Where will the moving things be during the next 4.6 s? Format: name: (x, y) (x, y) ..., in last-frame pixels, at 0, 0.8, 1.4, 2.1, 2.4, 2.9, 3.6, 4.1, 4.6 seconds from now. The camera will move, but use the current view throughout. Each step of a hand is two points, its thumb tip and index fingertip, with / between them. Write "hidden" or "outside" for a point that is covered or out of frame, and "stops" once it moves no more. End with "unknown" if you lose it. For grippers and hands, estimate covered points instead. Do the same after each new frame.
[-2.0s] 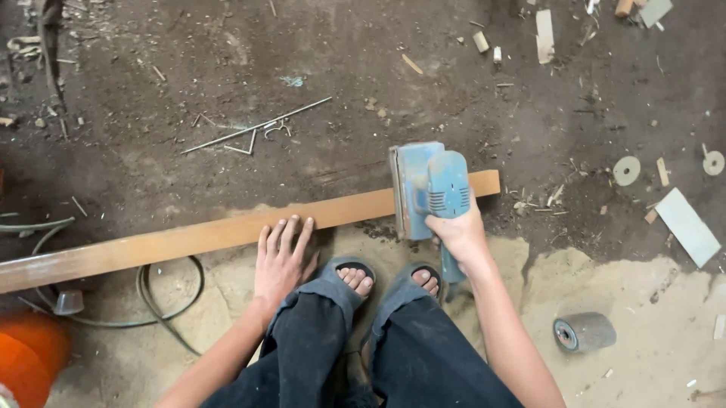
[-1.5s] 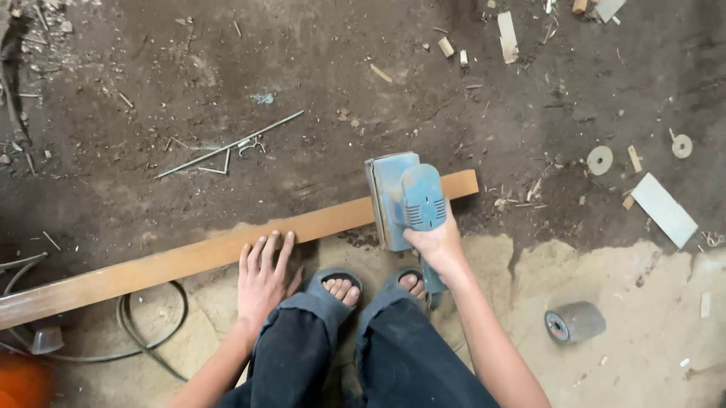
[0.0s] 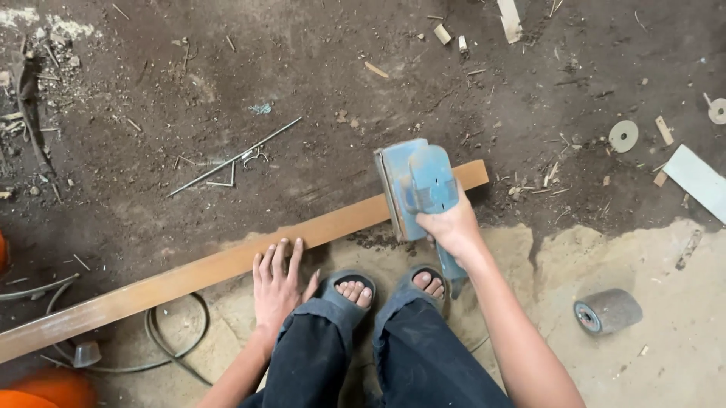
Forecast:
blue electric sander: (419, 189) (429, 210) (440, 204) (455, 156) (463, 153) (479, 149) (493, 156) (505, 151) (515, 146)
right hand: (417, 215)/(428, 188) (421, 244)/(442, 214) (438, 234)/(451, 210) (438, 175)/(457, 161) (445, 177)/(466, 159) (457, 180)/(485, 163) (474, 183)/(496, 167) (483, 185)/(513, 163) (491, 178)/(526, 157)

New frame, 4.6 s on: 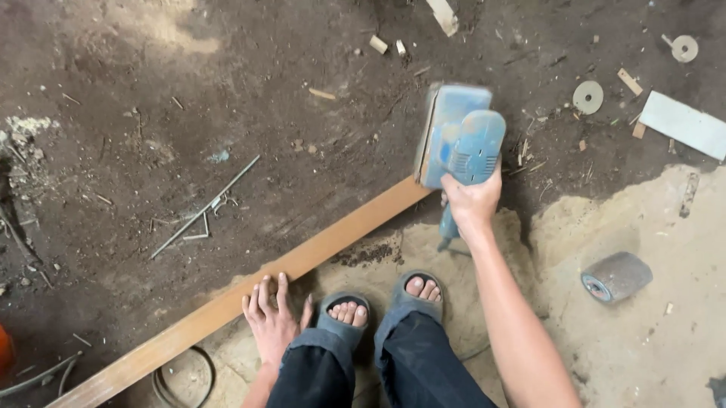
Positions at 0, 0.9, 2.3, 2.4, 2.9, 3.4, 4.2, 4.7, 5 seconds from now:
blue electric sander: (463, 141) (456, 153) (423, 180) (438, 174) (459, 144) (464, 141) (459, 137) (450, 143) (455, 141)
right hand: (447, 177)/(478, 148) (447, 186)/(463, 169) (412, 209)/(425, 190) (424, 199)/(440, 184) (439, 174)/(470, 155) (445, 174)/(478, 149) (443, 173)/(472, 144) (438, 178)/(462, 150) (441, 176)/(465, 149)

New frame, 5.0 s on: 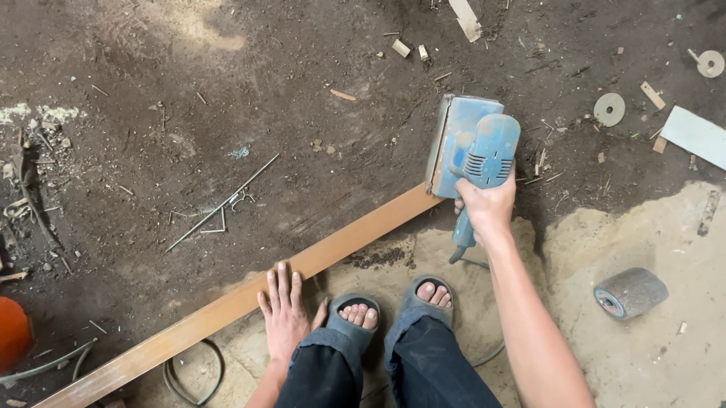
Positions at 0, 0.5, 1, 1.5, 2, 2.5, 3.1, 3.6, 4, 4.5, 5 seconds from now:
blue electric sander: (475, 148) (472, 148) (457, 168) (435, 189) (457, 172) (470, 154) (472, 152) (476, 152) (479, 152) (477, 152) (486, 153)
right hand: (460, 183)/(485, 157) (457, 184)/(482, 154) (446, 196)/(463, 171) (430, 217)/(442, 185) (444, 202)/(463, 183) (447, 188)/(488, 163) (449, 186)/(490, 161) (455, 184)/(493, 162) (457, 184)/(498, 161) (456, 185)/(493, 160) (461, 186)/(503, 162)

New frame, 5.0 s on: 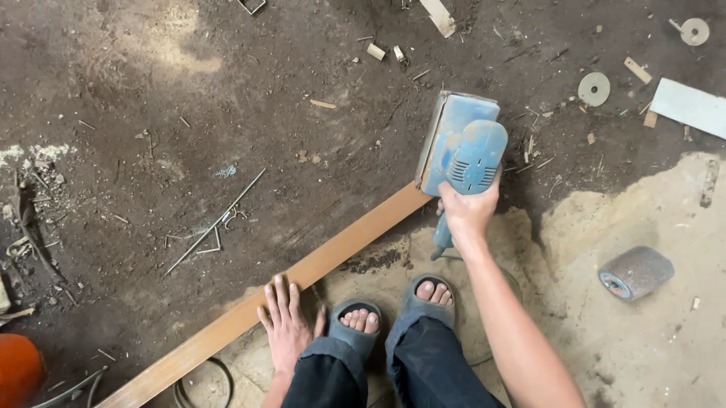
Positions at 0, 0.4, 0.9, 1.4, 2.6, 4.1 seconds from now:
blue electric sander: (464, 148) (465, 146) (460, 157) (462, 144) (419, 185) (431, 166)
left hand: (325, 309)/(292, 281) (325, 310)/(292, 281) (326, 309)/(293, 280) (326, 310)/(293, 281) (326, 311)/(292, 282) (424, 208)/(416, 150)
right hand: (443, 183)/(483, 155) (446, 181)/(489, 151) (444, 185)/(469, 164) (445, 177)/(477, 149) (410, 210)/(419, 180) (421, 199)/(437, 171)

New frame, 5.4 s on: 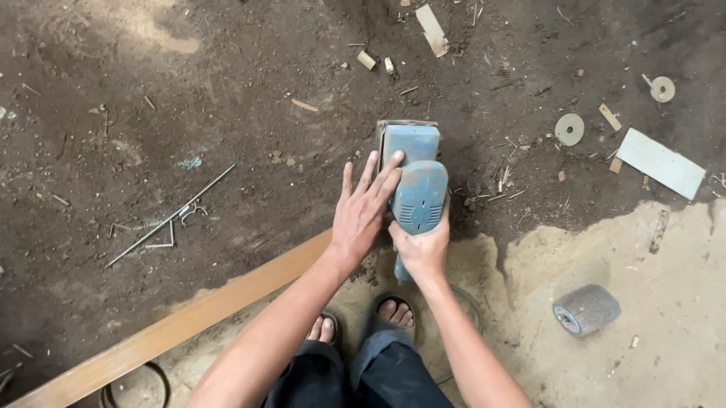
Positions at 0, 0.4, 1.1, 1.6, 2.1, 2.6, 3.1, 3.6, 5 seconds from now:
blue electric sander: (413, 181) (413, 180) (418, 181) (424, 176) (429, 173) (428, 171) (424, 167) (421, 183) (419, 181)
left hand: (392, 216)/(399, 168) (392, 214)/(399, 169) (399, 217)/(405, 168) (402, 215)/(408, 165) (404, 218)/(413, 162) (405, 215)/(415, 160) (398, 210)/(408, 157) (394, 227)/(404, 169) (390, 226)/(402, 167)
right hand: (407, 220)/(431, 185) (404, 220)/(433, 185) (406, 221)/(428, 192) (404, 216)/(429, 191) (412, 214)/(434, 190) (417, 213)/(439, 186) (415, 205)/(438, 176) (411, 218)/(428, 193) (411, 217)/(431, 181)

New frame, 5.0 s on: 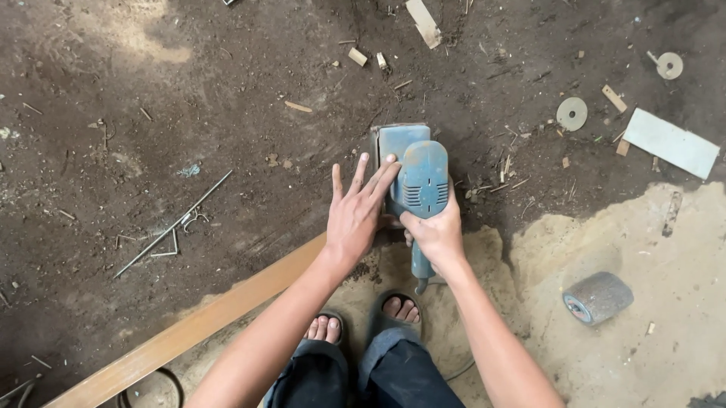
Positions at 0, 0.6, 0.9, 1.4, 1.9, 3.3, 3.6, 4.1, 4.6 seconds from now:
blue electric sander: (413, 177) (429, 172) (427, 165) (430, 161) (429, 160) (349, 219) (342, 225) (401, 189) (415, 181)
left hand: (387, 223)/(396, 164) (396, 216)/(411, 156) (397, 211)/(410, 150) (397, 203)/(413, 145) (397, 203)/(412, 145) (367, 269)/(329, 210) (359, 279)/(321, 221) (413, 243)/(380, 178) (421, 234)/(395, 165)
right hand: (405, 214)/(424, 177) (415, 209)/(438, 173) (410, 201)/(439, 161) (410, 200)/(443, 160) (410, 200)/(444, 160) (356, 261)/(362, 201) (354, 266)/(355, 204) (405, 222)/(414, 173) (420, 212)/(421, 174)

